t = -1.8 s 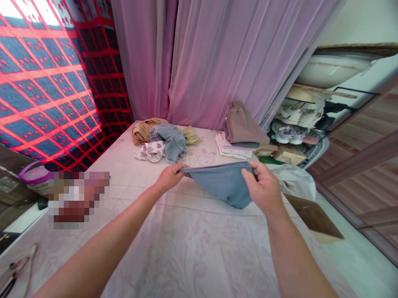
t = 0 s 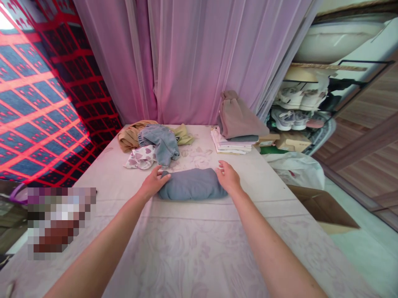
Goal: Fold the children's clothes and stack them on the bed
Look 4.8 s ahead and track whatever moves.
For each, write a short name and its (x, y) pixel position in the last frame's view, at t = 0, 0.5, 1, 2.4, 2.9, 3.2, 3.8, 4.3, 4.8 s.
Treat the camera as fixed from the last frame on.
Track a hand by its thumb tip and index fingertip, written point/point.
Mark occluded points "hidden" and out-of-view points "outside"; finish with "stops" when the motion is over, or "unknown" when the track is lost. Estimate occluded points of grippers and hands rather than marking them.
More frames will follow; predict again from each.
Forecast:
gray-blue children's pants: (192, 185) (186, 186) (187, 186) (186, 196) (188, 194) (188, 193) (189, 196) stops
left hand: (169, 175)/(162, 167) (159, 195)/(160, 175) (176, 210)/(182, 195) (158, 189)/(164, 186) (171, 175)/(168, 179) (166, 177)/(164, 172) (188, 192)/(187, 181) (176, 194)/(177, 183) (156, 218)/(156, 205)
right hand: (216, 169)/(215, 162) (195, 191)/(194, 178) (201, 190)/(198, 179) (207, 202)/(202, 197) (193, 207)/(189, 200) (190, 212)/(188, 206) (195, 202)/(193, 188) (231, 194)/(226, 186) (236, 216)/(230, 203)

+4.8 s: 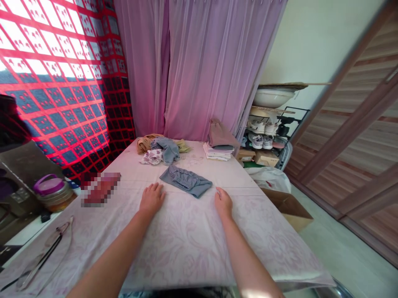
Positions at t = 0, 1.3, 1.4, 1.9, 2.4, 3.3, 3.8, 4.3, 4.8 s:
gray-blue children's pants: (187, 181) (187, 181) (187, 181) (187, 181) (189, 185) (197, 155) stops
left hand: (164, 192)/(163, 186) (162, 197)/(162, 190) (161, 193)/(162, 191) (163, 172)/(161, 176) (176, 172)/(171, 171) (186, 155)/(185, 146) (174, 182)/(176, 176) (163, 170)/(164, 169) (150, 167)/(153, 164)
right hand: (218, 193)/(215, 188) (214, 197)/(209, 196) (213, 197)/(209, 196) (215, 190)/(214, 189) (204, 184)/(206, 186) (207, 165)/(209, 162) (205, 170)/(202, 169) stops

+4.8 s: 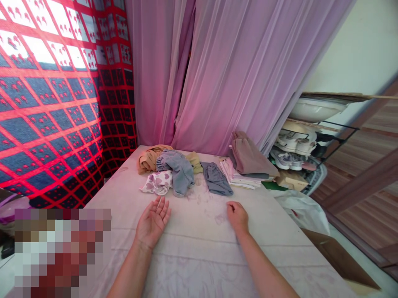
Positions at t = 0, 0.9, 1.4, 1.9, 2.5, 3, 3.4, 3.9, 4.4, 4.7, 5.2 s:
gray-blue children's pants: (216, 178) (212, 175) (215, 176) (218, 172) (215, 169) (215, 168) (214, 169) (213, 168) (213, 168) (215, 171) (215, 171)
right hand: (230, 205)/(226, 204) (216, 179)/(215, 173) (207, 175)/(213, 171) (221, 161)/(221, 162) (208, 169)/(212, 164) (217, 176)/(216, 174) (214, 180)/(214, 176) (214, 180)/(214, 177) (214, 176)/(213, 177) (213, 184)/(210, 184) (213, 183)/(211, 183)

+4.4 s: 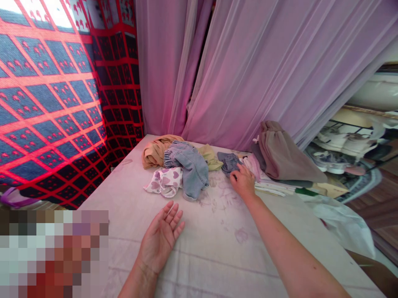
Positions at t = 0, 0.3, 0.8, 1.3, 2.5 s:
right hand: (232, 175)/(231, 177) (230, 186)/(227, 185) (231, 185)/(228, 184) (230, 191)/(228, 184) (239, 192)/(241, 190)

